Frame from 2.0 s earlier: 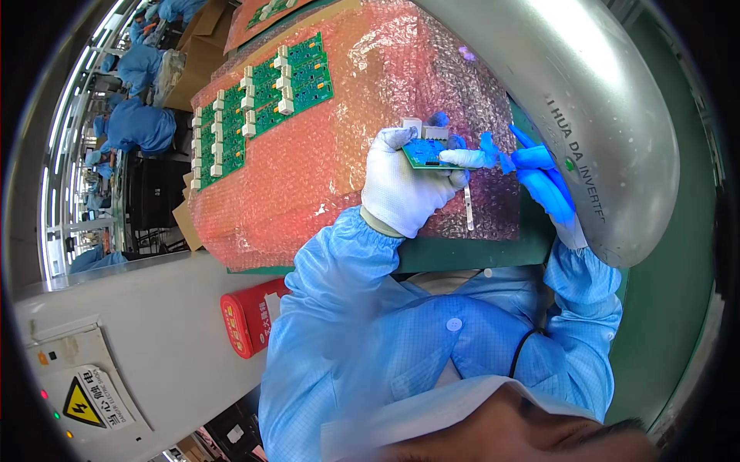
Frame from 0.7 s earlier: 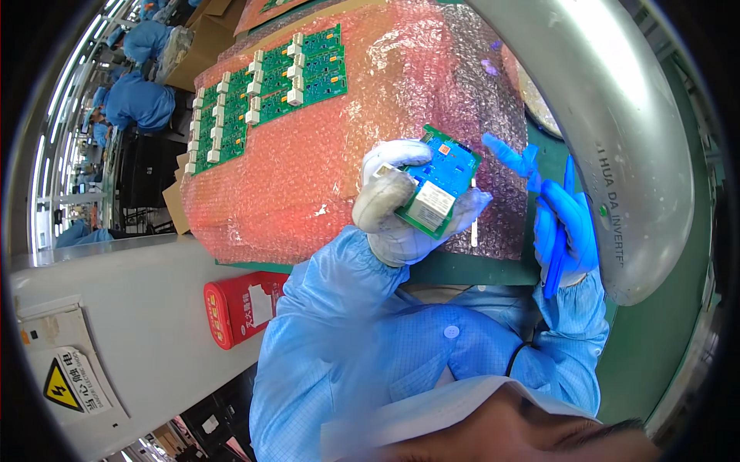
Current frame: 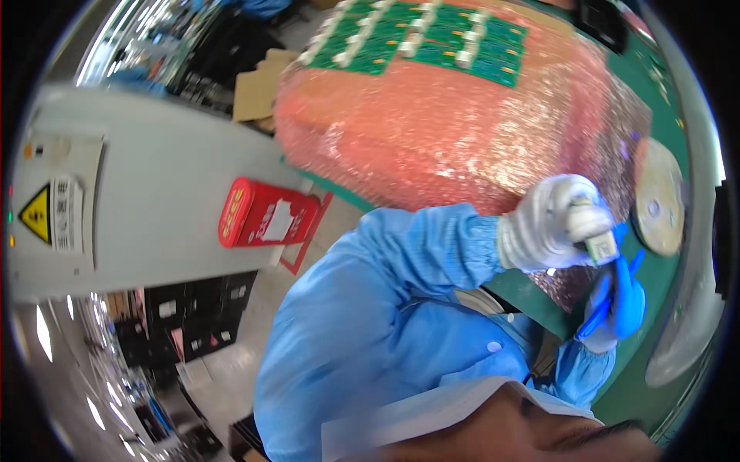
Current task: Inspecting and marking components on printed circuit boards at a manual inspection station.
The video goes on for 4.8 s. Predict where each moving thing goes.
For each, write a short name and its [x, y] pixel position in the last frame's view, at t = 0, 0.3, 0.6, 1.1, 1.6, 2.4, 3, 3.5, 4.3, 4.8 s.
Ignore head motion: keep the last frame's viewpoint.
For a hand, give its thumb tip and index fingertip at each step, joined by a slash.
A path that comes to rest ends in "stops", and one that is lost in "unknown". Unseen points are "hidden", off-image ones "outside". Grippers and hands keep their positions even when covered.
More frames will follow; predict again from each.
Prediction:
green circuit board with white connectors: [599, 243] [603, 225] [609, 239] [577, 246] [572, 244] [571, 242] [572, 240] [571, 243] [577, 249] [583, 252]
cloth-tipped swab stick: [621, 237] [615, 248] [609, 257] [601, 270] [578, 255] [587, 257] [586, 257] [585, 256] [607, 263] [606, 279]
blue marker pen: [606, 300] [607, 295] [605, 310] [581, 324] [559, 313] [562, 322] [551, 309] [561, 320] [581, 313] [592, 342]
left hand: [599, 258]/[605, 227] [605, 251]/[607, 208] [608, 262]/[609, 220] [581, 271]/[587, 224] [571, 267]/[585, 227] [568, 260]/[581, 226] [567, 261]/[581, 226] [569, 263]/[582, 227] [578, 270]/[590, 229] [575, 280]/[596, 240]
right hand: [608, 267]/[619, 255] [610, 263]/[618, 252] [610, 279]/[618, 269] [593, 310]/[604, 300] [577, 289]/[583, 273] [581, 294]/[590, 279] [570, 289]/[575, 275] [580, 295]/[590, 282] [609, 280]/[607, 256] [607, 312]/[616, 283]

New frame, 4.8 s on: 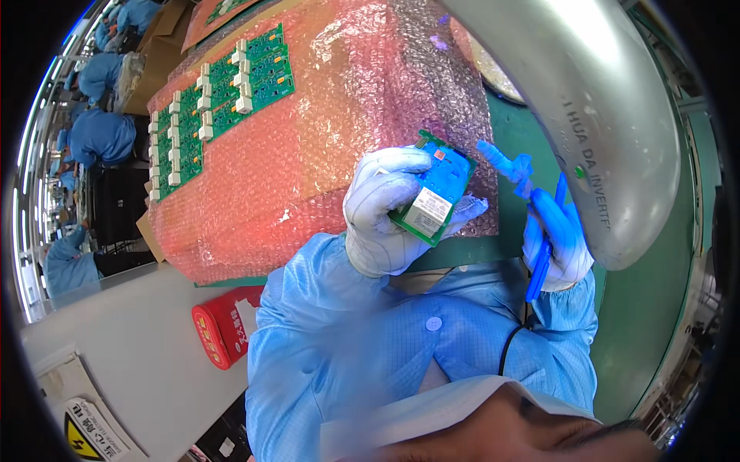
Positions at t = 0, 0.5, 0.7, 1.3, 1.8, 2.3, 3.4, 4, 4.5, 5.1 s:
green circuit board with white connectors: [436, 188] [428, 185] [420, 181] [423, 181] [404, 151] [398, 148] [410, 156] [412, 194] [415, 215] [419, 216]
cloth-tipped swab stick: [515, 172] [507, 163] [495, 170] [509, 150] [496, 157] [474, 172] [481, 173] [509, 166] [498, 183] [484, 189]
blue marker pen: [547, 239] [543, 232] [538, 234] [542, 232] [551, 203] [538, 203] [538, 205] [542, 251] [536, 248] [530, 250]
left hand: [465, 210]/[418, 178] [467, 207]/[407, 170] [467, 206]/[395, 168] [462, 201]/[394, 168] [364, 134]/[383, 107] [367, 131]/[373, 125] [372, 130]/[401, 136] [457, 214]/[353, 186] [431, 241]/[388, 223] [420, 245]/[410, 227]
right hand: [539, 202]/[530, 167] [539, 211]/[532, 185] [534, 199]/[531, 177] [549, 185]/[543, 170] [553, 176]/[545, 160] [512, 192]/[503, 166] [527, 185]/[503, 166] [531, 210]/[530, 180] [516, 222]/[510, 204] [517, 219]/[505, 205]

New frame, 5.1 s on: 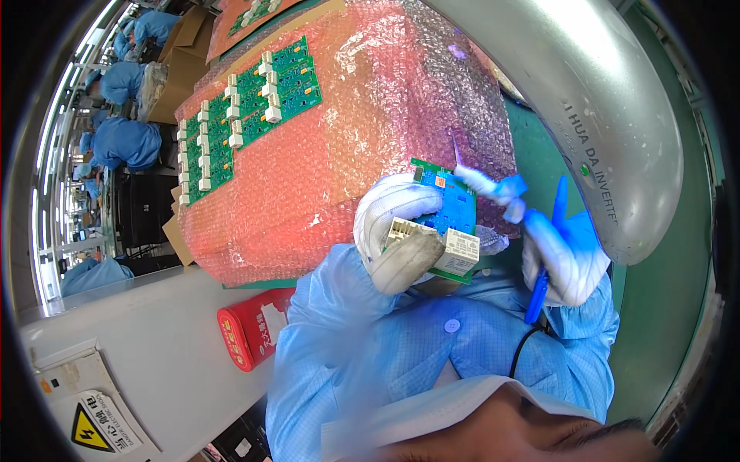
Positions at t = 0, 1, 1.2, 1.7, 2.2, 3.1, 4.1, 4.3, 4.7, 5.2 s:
green circuit board with white connectors: [443, 221] [403, 197] [405, 172] [449, 159] [442, 152] hidden [668, 135] stops
green circuit board with white connectors: [295, 100] [295, 100] [295, 100] [295, 100] [295, 100] [297, 100] [410, 157] [436, 145] [432, 125] [453, 147]
green circuit board with white connectors: [250, 128] [250, 128] [250, 128] [250, 128] [250, 128] hidden [340, 141] [359, 152] [383, 132] [330, 130]
cloth-tipped swab stick: [502, 193] [498, 146] [497, 155] stops
blue marker pen: [548, 252] [567, 187] [551, 162] [552, 166] [550, 160] [637, 115] [460, 187] [508, 181] [503, 182] [478, 221]
left hand: [444, 248]/[435, 230] [448, 207]/[342, 177] [414, 192]/[332, 130] [435, 182]/[393, 99] [403, 155]/[425, 110] [277, 98]/[263, 98] [365, 150]/[353, 117] [379, 166]/[354, 147] [374, 120]/[344, 130] [352, 94]/[331, 110]
right hand: [535, 222]/[523, 209] [553, 162]/[549, 146] [541, 126]/[539, 107] [557, 148]/[555, 127] [540, 130]/[524, 122] [608, 128]/[613, 119] [427, 202]/[429, 183] [447, 181]/[451, 158] [452, 158]/[459, 141] [466, 187]/[477, 174]

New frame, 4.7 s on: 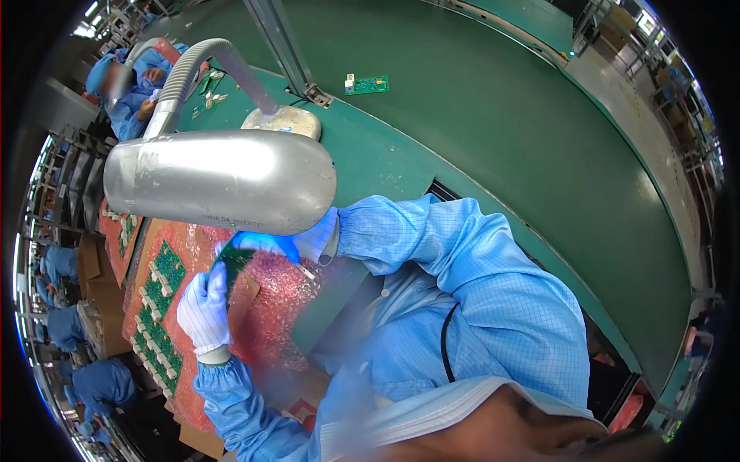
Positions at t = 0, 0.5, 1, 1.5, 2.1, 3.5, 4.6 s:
green circuit board with white connectors: [243, 245] [240, 252] [237, 254] [235, 256] [234, 265] [217, 258] [223, 255]
green circuit board with white connectors: [225, 270] [211, 288] [214, 295] [206, 281] stops
blue marker pen: [283, 244] [277, 279] hidden hidden hidden [286, 198] [297, 191]
left hand: [216, 268]/[209, 284] [200, 260]/[201, 276] [204, 270]/[198, 273] [215, 273]/[196, 257] [226, 282]/[228, 266] [219, 282]/[225, 253] [217, 280]/[227, 253]
right hand: [243, 260]/[241, 248] [254, 269]/[250, 259] [247, 158]/[208, 171] [250, 215]/[238, 179] [258, 181]/[256, 151] [269, 211]/[260, 201] [281, 212]/[268, 194]

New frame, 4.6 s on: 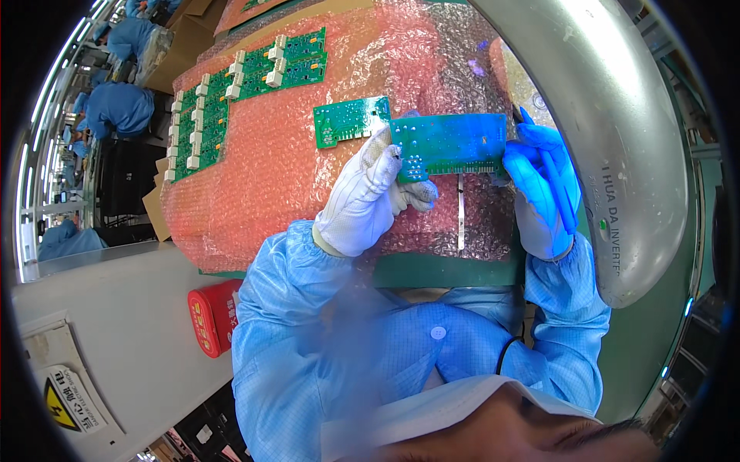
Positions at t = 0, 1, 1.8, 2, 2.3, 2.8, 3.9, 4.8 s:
green circuit board with white connectors: [450, 146] [453, 177] [439, 185] [444, 195] [442, 198] [438, 168] [449, 173] [465, 179]
blue marker pen: [550, 171] [530, 242] [543, 172] [531, 174] [528, 175] [538, 174] [553, 218] [548, 166]
left hand: [387, 148]/[412, 122] [418, 195]/[437, 156] [411, 208]/[427, 163] [410, 221]/[430, 175] [413, 221]/[419, 174] [408, 195]/[408, 150] [423, 197]/[408, 137] [438, 209]/[429, 140]
right hand: [515, 163]/[518, 131] [499, 229]/[495, 219] [526, 147]/[517, 126] [500, 162]/[494, 141] [497, 168]/[492, 143] [506, 168]/[501, 138] [534, 179]/[525, 168] [526, 153]/[526, 132]

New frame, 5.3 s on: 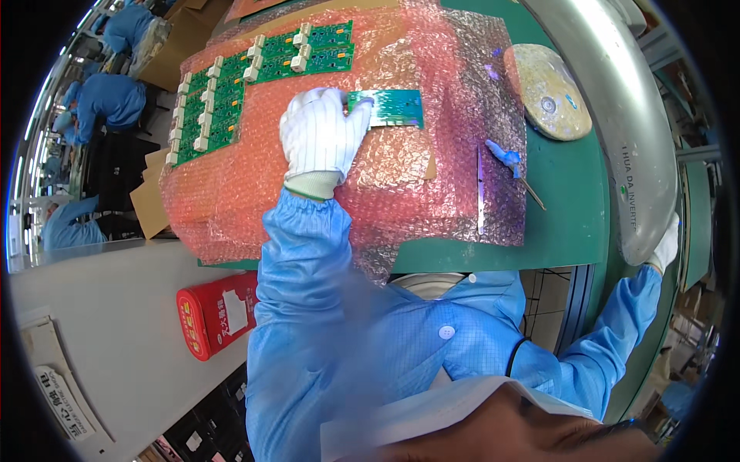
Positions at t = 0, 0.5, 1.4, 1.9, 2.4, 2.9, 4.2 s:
green circuit board with white connectors: [382, 109] [462, 134] [479, 147] [478, 146] [478, 163] [476, 167] [469, 156]
blue marker pen: [553, 156] [544, 153] [557, 162] [558, 168] [549, 216] [578, 189] [573, 198]
left hand: [363, 101]/[335, 98] [431, 124]/[410, 98] [437, 121]/[444, 113] [439, 133]/[441, 120] [446, 177]/[466, 143] [448, 182]/[467, 149] [452, 177]/[441, 122]
right hand: [660, 207]/[668, 204] [519, 143]/[519, 129] [530, 155]/[535, 136] [538, 158]/[541, 139] [525, 205]/[522, 192] [561, 168]/[543, 158] [565, 170]/[552, 150]

